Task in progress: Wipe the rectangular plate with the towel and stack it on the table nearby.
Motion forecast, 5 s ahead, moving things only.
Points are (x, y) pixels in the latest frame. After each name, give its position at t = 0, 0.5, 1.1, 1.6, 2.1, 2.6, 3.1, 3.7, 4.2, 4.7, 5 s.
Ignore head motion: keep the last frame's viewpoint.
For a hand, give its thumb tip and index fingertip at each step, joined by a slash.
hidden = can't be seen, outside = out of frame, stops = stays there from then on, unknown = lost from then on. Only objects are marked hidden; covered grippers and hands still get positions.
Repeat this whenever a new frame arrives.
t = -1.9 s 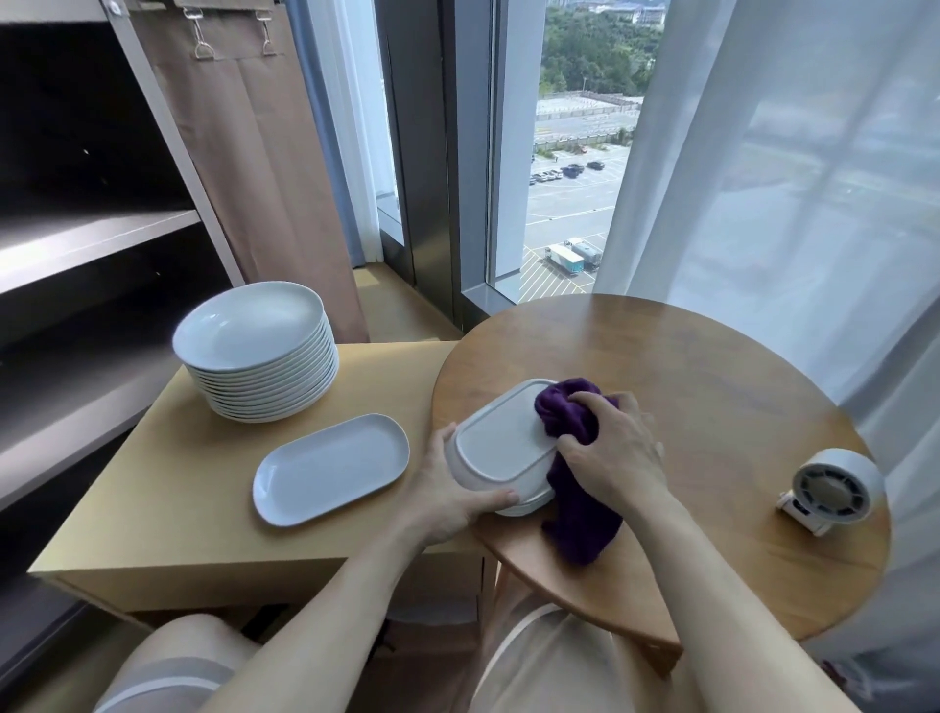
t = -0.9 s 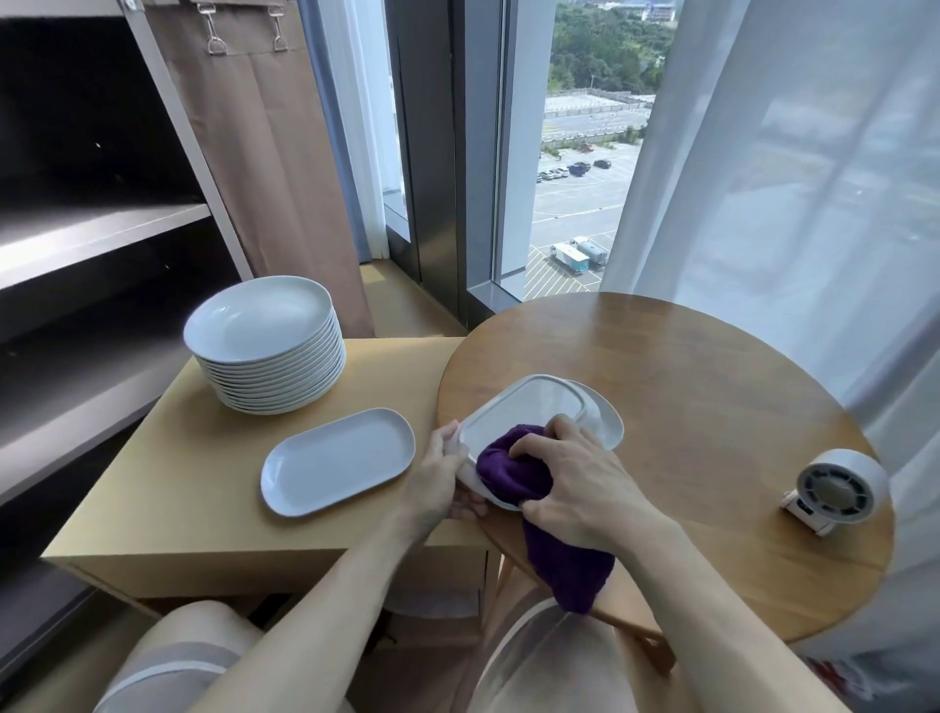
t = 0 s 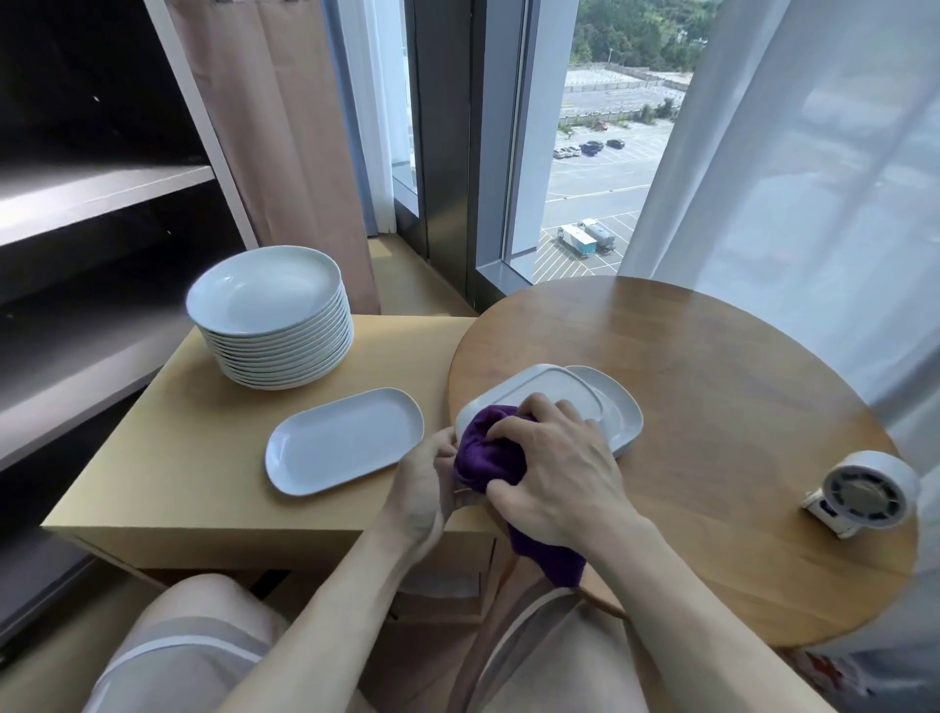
purple towel: (507, 482) (540, 452) (529, 428) (611, 434) (617, 470) (523, 492) (552, 483) (517, 475) (516, 484) stops
white rectangular plate: (526, 418) (540, 419) (545, 405) (560, 413) (528, 419) (518, 414) (494, 416) (432, 392) (346, 439) (351, 448) (354, 436)
left hand: (461, 446)/(494, 443) (527, 462)/(515, 414) (510, 464)/(512, 414) (521, 465)/(527, 424) (495, 468)/(485, 423) (497, 476)/(488, 426) (460, 458)/(447, 416) (369, 455)/(388, 430) (252, 511)/(295, 473) (240, 504)/(282, 492) (268, 496)/(328, 445)
right hand: (491, 479)/(485, 437) (532, 438)/(511, 397) (526, 415)/(517, 363) (620, 395)/(615, 350) (609, 432)/(593, 407) (506, 482)/(498, 438) (530, 448)/(531, 411) (493, 458)/(498, 407) (494, 463)/(495, 413) stops

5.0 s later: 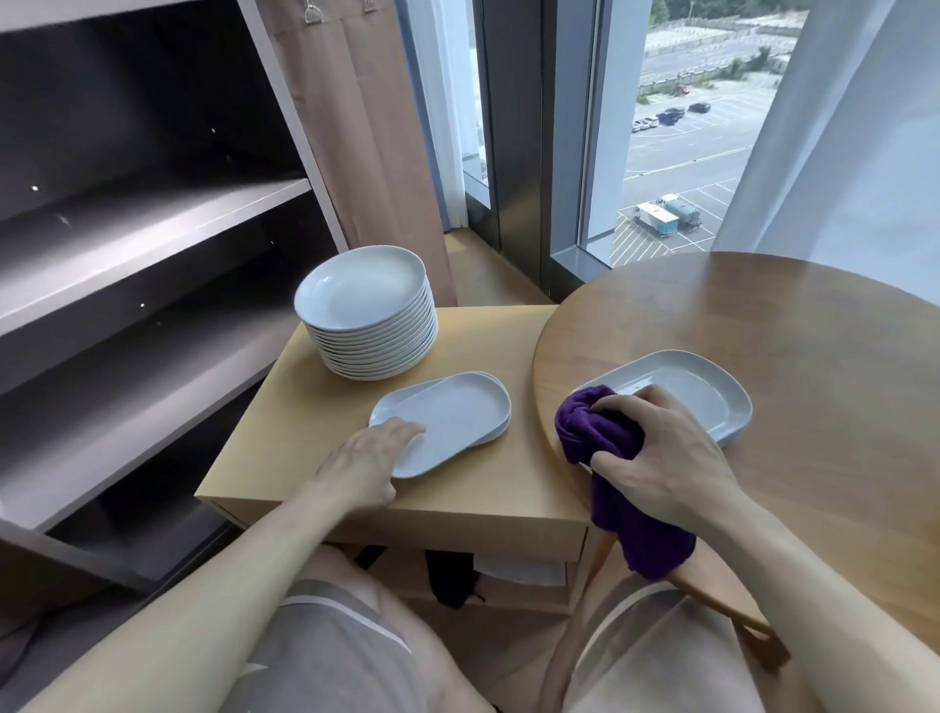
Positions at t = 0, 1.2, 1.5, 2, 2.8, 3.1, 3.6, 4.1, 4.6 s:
purple towel: (617, 478) (687, 458) (687, 449) (683, 437) (696, 479) (748, 450) (683, 415) (660, 472) (747, 447)
white rectangular plate: (668, 406) (668, 406) (645, 410) (636, 409) (652, 414) (645, 415) (638, 422) (652, 409) (642, 413)
left hand: (370, 479)/(421, 432) (566, 473)/(524, 397) (658, 470)/(575, 379) (663, 471)/(582, 380) (653, 484)/(575, 383) (650, 478)/(575, 382) stops
right hand: (592, 454)/(587, 408) (675, 423)/(682, 397) (689, 414)/(692, 374) (667, 399)/(662, 381) (662, 455)/(624, 445) (707, 407)/(704, 400) (622, 394)/(637, 375) (590, 439)/(589, 431) (690, 396)/(699, 390)

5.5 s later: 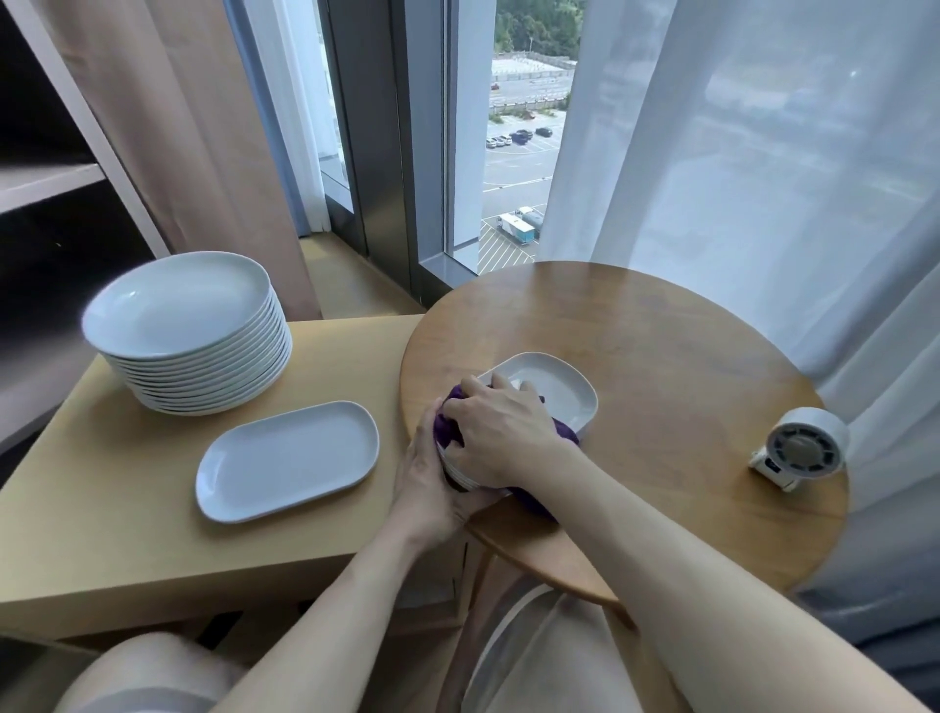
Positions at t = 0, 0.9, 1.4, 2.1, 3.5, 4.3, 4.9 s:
purple towel: (507, 448) (567, 424) (506, 444) (596, 438) (569, 472) (587, 450) (590, 409)
left hand: (515, 491)/(445, 394) (514, 487)/(442, 396) (515, 489)/(448, 393) (515, 486)/(442, 395) (519, 490)/(449, 398) (524, 479)/(476, 428) (521, 443)/(489, 465)
right hand: (444, 431)/(452, 421) (510, 381)/(518, 367) (445, 429)/(450, 421) (532, 382)/(549, 380) (548, 422)/(550, 419) (572, 397)/(583, 389) (586, 359)/(598, 342)

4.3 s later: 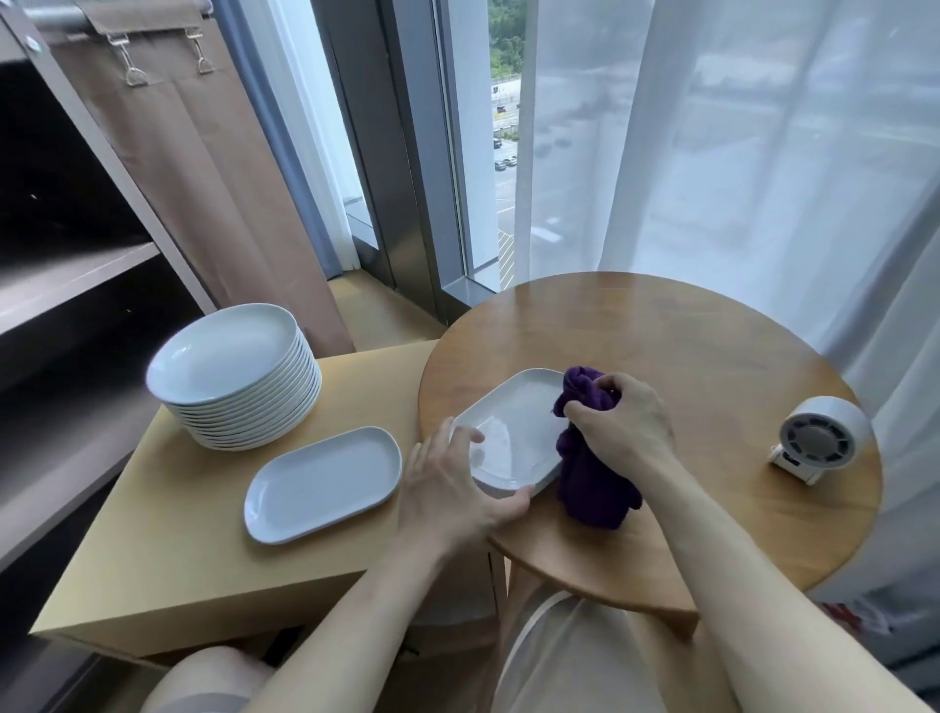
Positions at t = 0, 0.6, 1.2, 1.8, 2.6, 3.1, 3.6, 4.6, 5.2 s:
purple towel: (592, 456) (584, 416) (582, 416) (582, 424) (542, 426) (486, 457) (579, 439) (567, 447) (595, 470)
white rectangular plate: (521, 428) (514, 430) (509, 421) (491, 442) (518, 440) (520, 435) (514, 441) stops
left hand: (530, 488)/(484, 442) (519, 454)/(496, 476) (448, 399)/(458, 439) (491, 473)/(433, 427) (515, 507)/(467, 425) (512, 512)/(466, 432) (509, 515)/(466, 426) (518, 520)/(470, 431) (519, 513)/(464, 432)
right hand: (572, 406)/(583, 397) (575, 369)/(586, 352) (575, 369)/(584, 352) (575, 360)/(593, 361) (521, 414)/(571, 374) (489, 452)/(462, 421) (572, 420)/(562, 383) (559, 409)/(551, 382) (574, 443)/(604, 403)

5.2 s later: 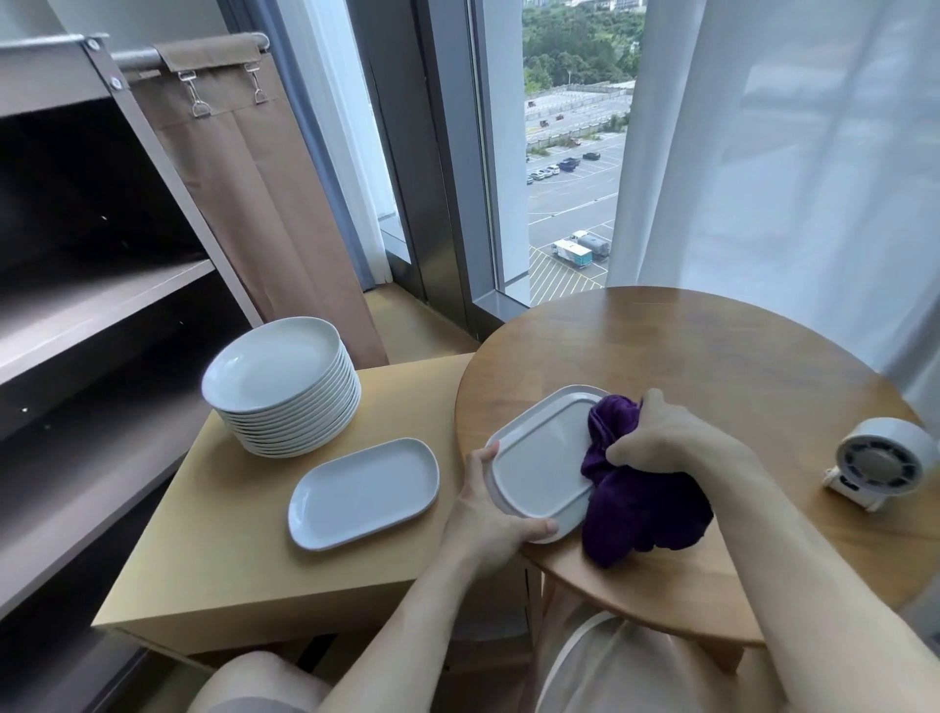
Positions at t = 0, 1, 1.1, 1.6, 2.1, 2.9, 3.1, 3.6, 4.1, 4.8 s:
purple towel: (637, 488) (534, 522) (535, 524) (555, 534) (587, 510) (559, 490) (613, 475) (548, 530) (606, 474) (577, 483)
white rectangular plate: (555, 459) (565, 445) (563, 445) (557, 449) (552, 459) (552, 465) (553, 467) (575, 452) (557, 467) (509, 428)
left hand: (561, 530)/(503, 445) (496, 459)/(503, 448) (495, 468)/(499, 450) (524, 501)/(490, 451) (514, 500)/(490, 468) (517, 505)/(488, 466) (527, 507)/(486, 462) (521, 506)/(505, 465) (529, 511)/(488, 471) (468, 459)/(439, 428)
right hand: (616, 460)/(647, 419) (506, 485)/(490, 458) (510, 489)/(485, 462) (546, 506)/(525, 463) (566, 495)/(561, 440) (534, 438)/(530, 418) (601, 422)/(596, 398) (510, 476)/(486, 462) (603, 418)/(606, 403) (563, 438)/(555, 406)

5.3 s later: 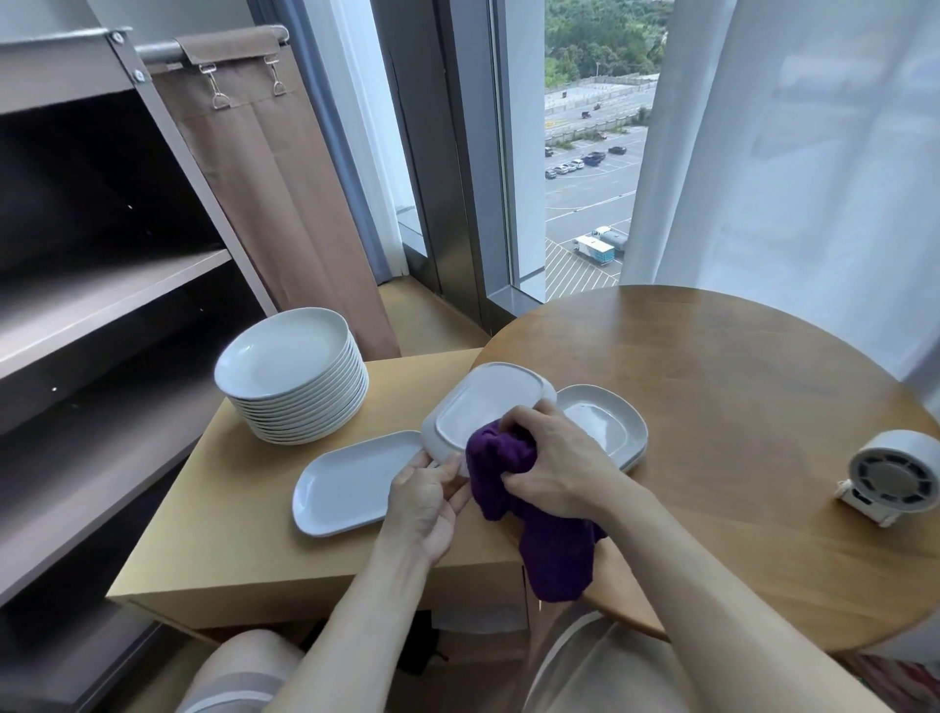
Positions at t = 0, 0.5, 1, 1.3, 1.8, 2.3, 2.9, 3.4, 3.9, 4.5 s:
purple towel: (538, 515) (561, 479) (538, 484) (534, 487) (533, 489) (585, 481) (606, 465) (599, 468) (574, 492) (637, 480)
white rectangular plate: (489, 416) (475, 439) (430, 410) (390, 433) (362, 478) stops
left hand: (462, 457)/(462, 432) (435, 483)/(435, 448) (385, 460)/(399, 432) (335, 499)/(361, 467) (282, 542)/(321, 534) (313, 567)/(344, 504) (538, 507)/(465, 419) (563, 518)/(497, 434) (568, 524)/(500, 424) (568, 505)/(502, 429)
right hand: (506, 473)/(500, 435) (545, 430)/(547, 399) (512, 446)/(514, 413) (507, 451)/(509, 415) (505, 456)/(504, 419) (568, 437)/(557, 408) (588, 418)/(599, 390) (557, 434)/(551, 415) (525, 475)/(497, 475) (606, 434)/(600, 419)

